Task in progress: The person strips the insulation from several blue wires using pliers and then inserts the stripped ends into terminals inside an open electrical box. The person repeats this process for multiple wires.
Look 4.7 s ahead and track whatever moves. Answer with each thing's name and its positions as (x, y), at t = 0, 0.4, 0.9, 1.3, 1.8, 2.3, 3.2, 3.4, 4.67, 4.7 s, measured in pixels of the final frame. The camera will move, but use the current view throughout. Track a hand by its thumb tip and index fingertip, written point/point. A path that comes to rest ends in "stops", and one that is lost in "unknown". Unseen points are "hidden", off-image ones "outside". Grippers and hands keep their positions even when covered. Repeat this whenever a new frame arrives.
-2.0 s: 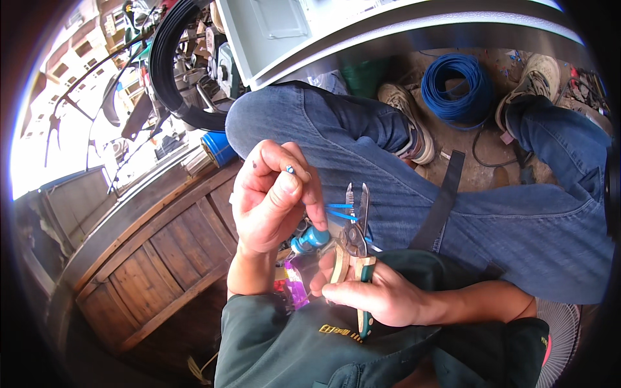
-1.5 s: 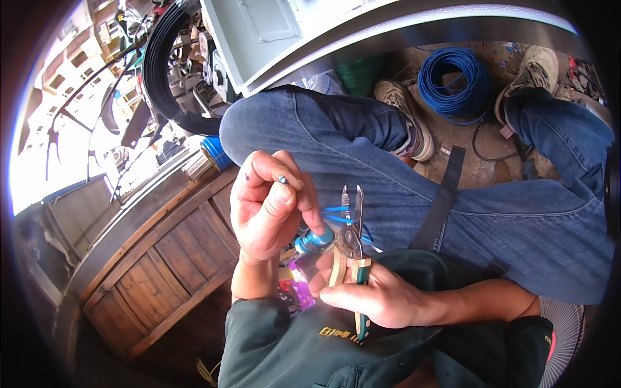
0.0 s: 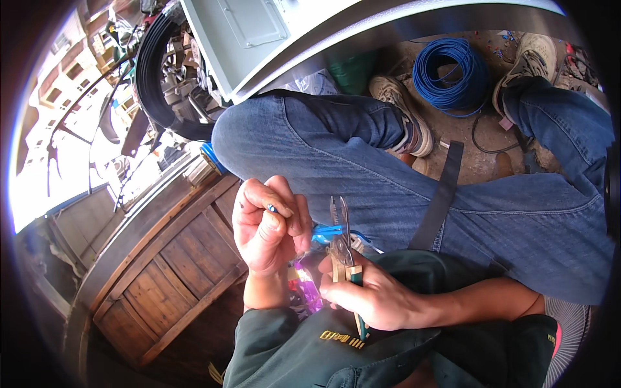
wire stripper with tan and green handles: (343, 252) (344, 251) (359, 233) (362, 206) (347, 230) (369, 209) (366, 199) (367, 199) (370, 204) (372, 207)
bunch of short blue wires: (301, 224) (301, 221) (318, 199) (299, 195) hidden outside outside outside outside outside
single bent blue wire: (363, 238) (363, 235) (350, 222) (341, 213) (327, 211) (349, 187) (349, 178) (350, 177) (352, 182) (353, 185)
left hand: (268, 221)/(280, 212) (270, 217)/(282, 209) (295, 191)/(302, 189) (246, 185)/(261, 182) unknown
right hand: (323, 289)/(322, 275) (325, 287)/(325, 274) (342, 259)/(342, 265) (353, 231)/(362, 218) (350, 256)/(340, 239) (359, 242)/(352, 225) (356, 235)/(352, 218) (356, 234)/(351, 217) (358, 242)/(351, 225) (360, 245)/(351, 228)

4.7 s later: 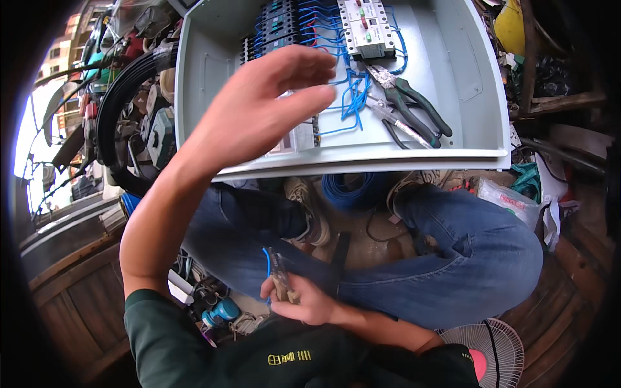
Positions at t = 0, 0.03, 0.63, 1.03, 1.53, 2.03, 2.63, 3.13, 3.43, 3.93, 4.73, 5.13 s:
wire stripper with tan and green handles: (280, 278) (282, 280) (422, 318) (542, 237) (480, 202) hidden hidden (515, 181) (601, 158) (583, 114) (423, 227) (429, 237)
bunch of short blue wires: (355, 99) (355, 99) (355, 99) (355, 99) (355, 99) (355, 99) (361, 89) (365, 93) (358, 100) (303, 120) (351, 221) (360, 243)
left hand: (329, 101)/(325, 72) (295, 127)/(300, 92) (193, 288)/(204, 287) (198, 256)/(197, 257) (168, 233)/(167, 224) (183, 126)/(186, 105) (363, 115)/(339, 93) (361, 112)/(347, 99) (362, 101)/(351, 94) (319, 111)/(333, 125) (358, 231)/(369, 231) (372, 253)/(384, 256)
right hand: (272, 306)/(266, 293) (274, 307)/(266, 295) (414, 354)/(410, 310) (559, 237)/(556, 219) (466, 199)/(476, 205) (468, 194)/(477, 204) (471, 195)/(478, 204) (507, 177)/(506, 172) (602, 141)/(596, 122) unknown

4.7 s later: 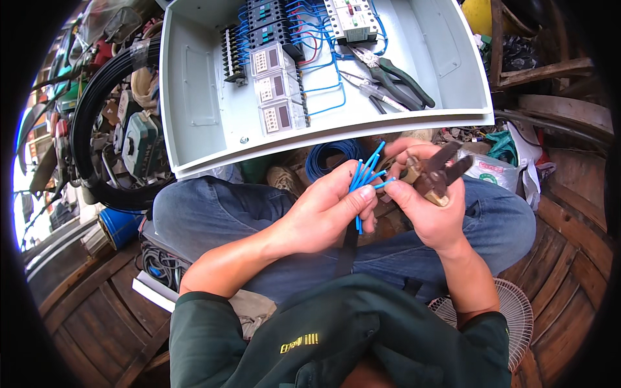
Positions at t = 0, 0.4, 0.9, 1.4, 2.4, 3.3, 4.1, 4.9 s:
wire stripper with tan and green handles: (432, 178) (438, 186) (453, 153) (429, 175) (387, 208) (380, 209) (417, 199) (383, 208)
bunch of short blue wires: (362, 184) (374, 205) (358, 183) (322, 169) (319, 193) (326, 199) (323, 182) (348, 202)
left hand: (372, 192)/(380, 192) (386, 213)/(395, 216) (374, 188)/(375, 188) (344, 169)/(342, 167) (343, 194)/(336, 194) (349, 203)/(340, 198) (362, 194)/(333, 180) (368, 215)/(365, 203)
right hand: (391, 186)/(403, 156) (395, 193)/(401, 162) (436, 162)/(421, 138) (416, 215)/(415, 203) (393, 229)/(412, 183) (385, 232)/(401, 187) (395, 221)/(417, 178) (390, 231)/(398, 189)

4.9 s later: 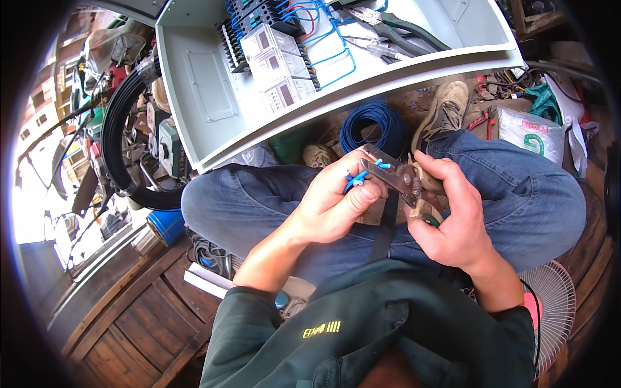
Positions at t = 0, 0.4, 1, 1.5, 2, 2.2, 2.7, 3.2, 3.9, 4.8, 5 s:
wire stripper with tan and green handles: (408, 181) (422, 168) (420, 168) (414, 171) (411, 171) (410, 171) (409, 184) (457, 149) (412, 174) stops
bunch of short blue wires: (357, 178) (364, 162) (368, 166) (342, 155) (349, 161) (349, 161) (349, 173) (349, 151) (362, 158) (362, 164) (362, 164)
left hand: (379, 193)/(383, 177) (370, 176)/(379, 178) (383, 175)/(395, 181) (360, 156)/(373, 151) (368, 164)/(377, 160) (368, 162)/(378, 159) (387, 178)/(369, 172) (370, 154)/(371, 139) (375, 164)/(380, 166) (374, 171)/(386, 181) (376, 173)/(388, 182)
right hand: (419, 208)/(422, 158) (429, 201)/(433, 152) (439, 198)/(436, 147) (431, 198)/(433, 140) (428, 197)/(431, 140) (427, 198)/(431, 142) (419, 216)/(418, 172) (440, 182)/(452, 135) (425, 202)/(427, 149) (424, 210)/(428, 152) (428, 207)/(429, 156)

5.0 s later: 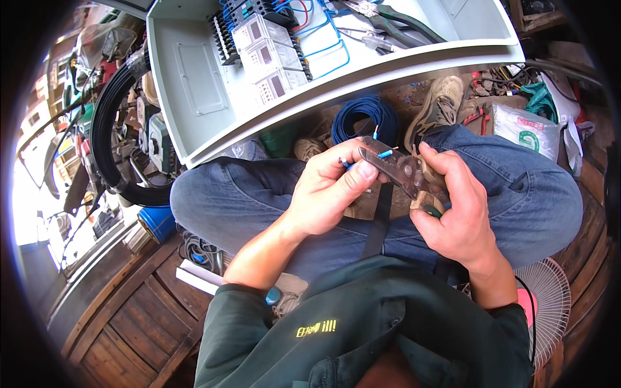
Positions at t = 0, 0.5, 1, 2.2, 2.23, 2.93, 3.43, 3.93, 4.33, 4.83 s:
wire stripper with tan and green handles: (408, 174) (402, 177) (407, 175) (456, 141) (458, 143) (420, 164) (419, 167) (418, 169) (419, 179) (420, 177)
bunch of short blue wires: (356, 158) (359, 167) (353, 163) (363, 143) (364, 144) (369, 152) (365, 144) (367, 148) (367, 152) (361, 153)
left hand: (371, 167)/(383, 177) (398, 184)/(377, 174) (392, 167)/(356, 167) (370, 150)/(383, 140) (368, 149)/(385, 141) (381, 167)/(387, 155) (371, 161)/(377, 153) (374, 163)/(379, 158) (376, 168)/(379, 166) (373, 170)/(381, 166)
right hand: (424, 203)/(426, 150) (408, 210)/(411, 166) (411, 211)/(409, 168) (433, 176)/(438, 130) (431, 177)/(437, 132) (435, 196)/(431, 136) (441, 195)/(429, 135) (440, 195)/(426, 136) (433, 201)/(418, 153) (432, 206)/(416, 153)

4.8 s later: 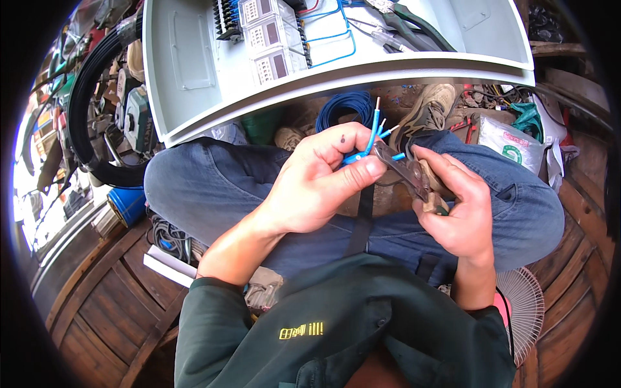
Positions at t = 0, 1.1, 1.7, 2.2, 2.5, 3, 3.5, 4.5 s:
bunch of short blue wires: (369, 147) (374, 148) (380, 152) (381, 152) (367, 152) (362, 153) (362, 153) (363, 146)
left hand: (382, 166)/(388, 163) (376, 162)/(393, 150) (379, 168)/(395, 167) (382, 169)/(393, 153) (383, 169)/(383, 166) (380, 167)/(382, 164) (380, 164)/(381, 163) (379, 159)/(378, 158)
right hand: (426, 208)/(417, 154) (423, 200)/(428, 135) (422, 203)/(424, 139) (429, 202)/(423, 144) (432, 197)/(426, 142) (430, 198)/(427, 139) stops

